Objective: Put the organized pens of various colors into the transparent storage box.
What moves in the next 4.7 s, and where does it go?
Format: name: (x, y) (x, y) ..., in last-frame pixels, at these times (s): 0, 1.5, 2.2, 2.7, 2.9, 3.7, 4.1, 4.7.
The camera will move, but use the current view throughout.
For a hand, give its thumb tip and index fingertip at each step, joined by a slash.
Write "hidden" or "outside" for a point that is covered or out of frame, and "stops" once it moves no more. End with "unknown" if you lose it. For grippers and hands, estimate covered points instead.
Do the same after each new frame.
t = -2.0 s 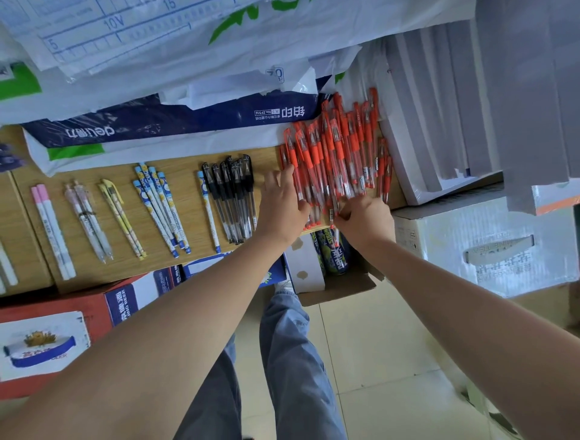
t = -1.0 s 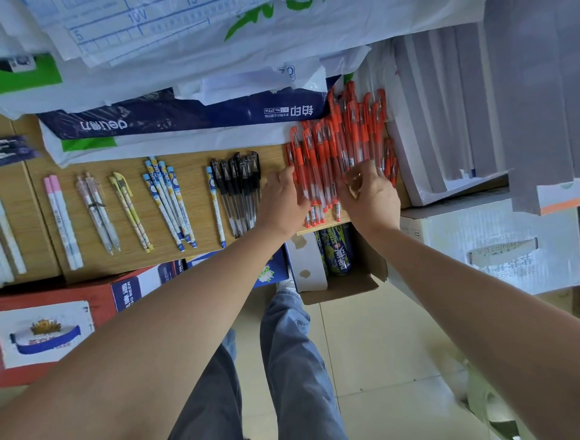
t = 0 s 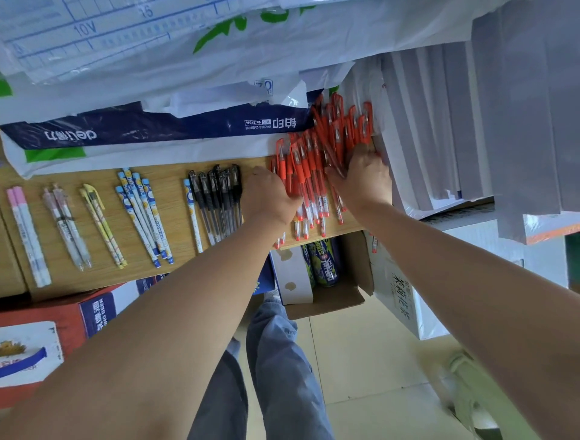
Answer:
bunch of red gel pens: (283, 186) (261, 195) (278, 177) (340, 211) (394, 257) outside outside hidden
bunch of red gel pens: (362, 163) (348, 161) (348, 192) (386, 254) (459, 312) outside hidden hidden
left hand: (303, 190)/(275, 194) (268, 184)/(266, 188) (295, 168)/(296, 175) (388, 199)/(360, 211) (454, 244)/(431, 260) outside outside unknown
right hand: (330, 164)/(353, 159) (338, 166)/(350, 155) (333, 198)/(324, 208) (373, 288)/(356, 279) (436, 311)/(437, 332) outside outside unknown

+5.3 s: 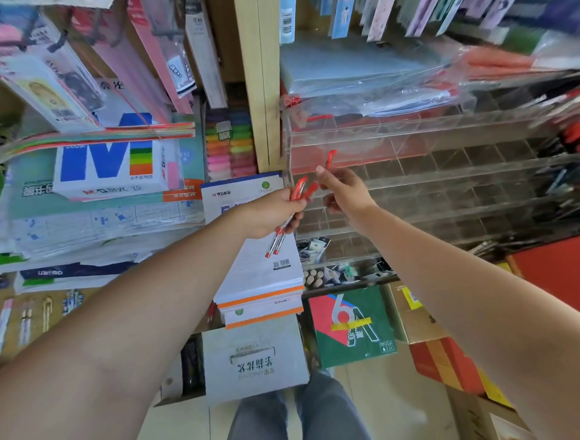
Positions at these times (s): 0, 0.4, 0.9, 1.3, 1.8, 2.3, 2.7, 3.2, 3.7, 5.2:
bunch of red gel pens: (287, 216) (282, 232) (297, 210) (356, 156) (341, 171) (318, 176) (318, 176) hidden hidden hidden
bunch of red gel pens: hidden hidden hidden hidden hidden hidden hidden hidden (157, 299) (135, 306)
bunch of red gel pens: hidden hidden hidden hidden hidden hidden hidden hidden (179, 291) (161, 299)
left hand: (304, 202)/(306, 205) (293, 229)/(297, 232) (301, 223)/(301, 223) (296, 203)/(295, 172) (291, 217)/(295, 182) (261, 200)/(268, 191) (125, 256)/(132, 252) (136, 319)/(134, 317) (165, 302)/(147, 295) (140, 306)/(140, 307)
right hand: (316, 170)/(322, 177) (293, 207)/(306, 192) (303, 191)/(307, 196) (356, 146)/(358, 149) (329, 169)/(347, 160) (302, 181)/(303, 175) (142, 257)/(138, 254) (165, 310)/(172, 310) (165, 305)/(183, 309) (162, 301)/(164, 308)

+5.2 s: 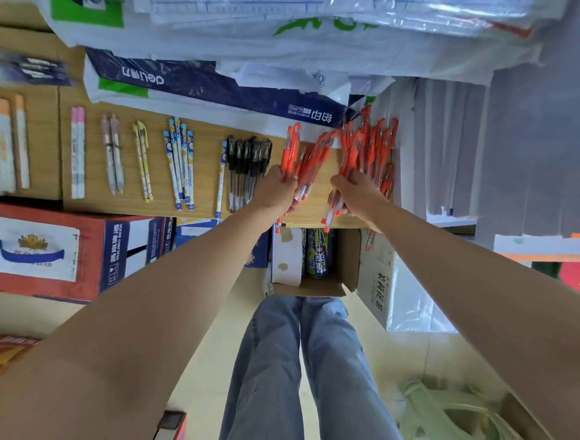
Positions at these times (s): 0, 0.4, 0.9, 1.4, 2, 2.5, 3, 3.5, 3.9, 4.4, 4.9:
bunch of red gel pens: (286, 174) (355, 125) outside outside outside outside hidden outside outside hidden hidden
bunch of red gel pens: (345, 177) (480, 121) hidden hidden hidden hidden hidden hidden hidden hidden hidden
left hand: (294, 176)/(294, 178) (386, 121)/(386, 131) outside outside outside outside outside outside outside outside (361, 160)/(359, 171)
right hand: (331, 178)/(333, 189) (423, 128)/(413, 140) unknown

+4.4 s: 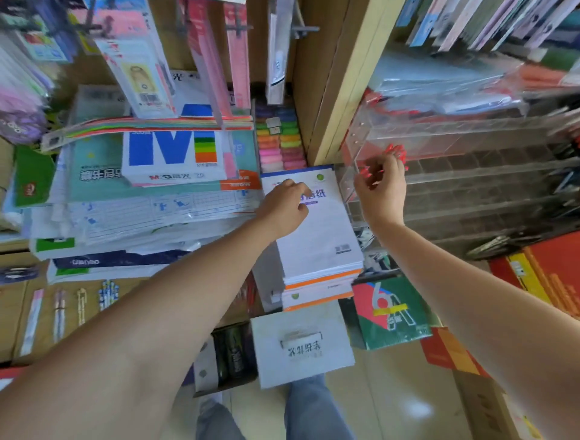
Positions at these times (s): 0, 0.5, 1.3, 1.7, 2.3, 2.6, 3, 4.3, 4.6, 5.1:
bunch of red gel pens: hidden hidden (199, 285) (195, 283) (186, 295) (183, 293) (187, 269) (352, 174) stops
bunch of red gel pens: hidden hidden (236, 276) (228, 275) (222, 283) (225, 283) (229, 258) (437, 149) (418, 158) (417, 160)
left hand: (301, 203)/(307, 193) (180, 279)/(182, 284) (202, 297)/(187, 287) (194, 290)/(187, 291) (189, 297)/(186, 298) (186, 296)/(185, 296) (193, 271)/(193, 274) (357, 181)/(355, 182) (357, 186)/(355, 185) (356, 182)/(356, 182)
right hand: (359, 178)/(366, 170) (208, 277)/(208, 274) (223, 287)/(235, 279) (212, 284)/(228, 281) (213, 284)/(222, 287) (214, 285)/(217, 289) (214, 262)/(215, 269) (426, 141)/(422, 150) (402, 151)/(404, 159) (400, 158)/(407, 160)

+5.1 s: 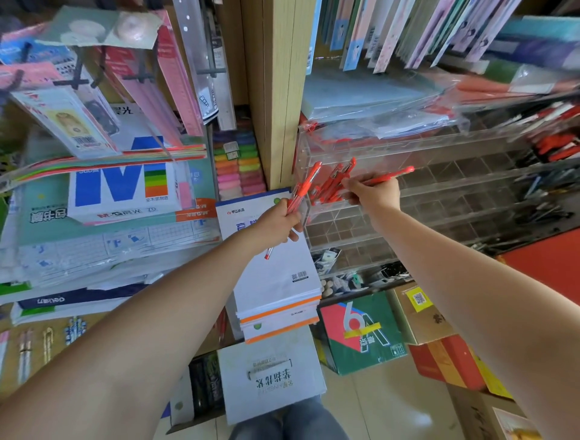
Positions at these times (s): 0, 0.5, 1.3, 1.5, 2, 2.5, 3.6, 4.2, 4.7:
bunch of red gel pens: (295, 205) (296, 203) (362, 193) (383, 175) (354, 181) (352, 182) (361, 174) (387, 177) (370, 186)
bunch of red gel pens: (362, 183) (339, 181) (339, 181) (339, 181) hidden hidden hidden hidden hidden
left hand: (299, 212)/(300, 211) (299, 211)/(298, 211) (329, 224)/(323, 211) (323, 211)/(314, 197) (323, 201)/(309, 191) (324, 198)/(310, 187) (318, 192)/(308, 183) (343, 201)/(347, 174) (339, 201)/(345, 163)
right hand: (344, 183)/(350, 185) (350, 189)/(346, 186) (356, 187)/(359, 192) (380, 164)/(380, 171) (340, 177)/(349, 183) (342, 179)/(358, 175) (355, 168)/(357, 175) (394, 170)/(393, 171) (381, 176)/(386, 166)

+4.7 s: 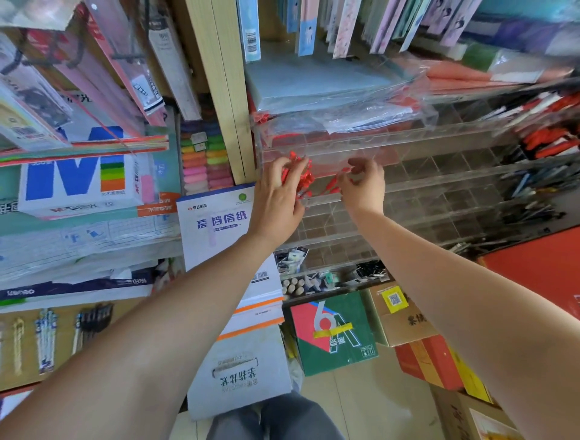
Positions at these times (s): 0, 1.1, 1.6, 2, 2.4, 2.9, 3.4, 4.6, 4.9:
bunch of red gel pens: hidden hidden hidden hidden hidden (155, 306) (149, 305) (143, 318) (142, 318)
bunch of red gel pens: hidden hidden hidden hidden hidden (188, 314) (182, 320) (182, 324) (184, 324)
left hand: (295, 200)/(299, 159) (282, 188)/(276, 180) (263, 201)/(258, 191) (162, 259)/(164, 256) (112, 325)/(115, 323) (155, 321)/(145, 307) (145, 315)/(141, 310) (142, 328)/(142, 332) (141, 328)/(142, 331)
right hand: (343, 173)/(349, 162) (293, 177)/(297, 177) (300, 183)/(306, 181) (159, 260)/(168, 264) (137, 331)/(159, 317) (187, 322)/(202, 308) (180, 318)/(193, 312) (178, 330)/(189, 322) (177, 325)/(191, 323)

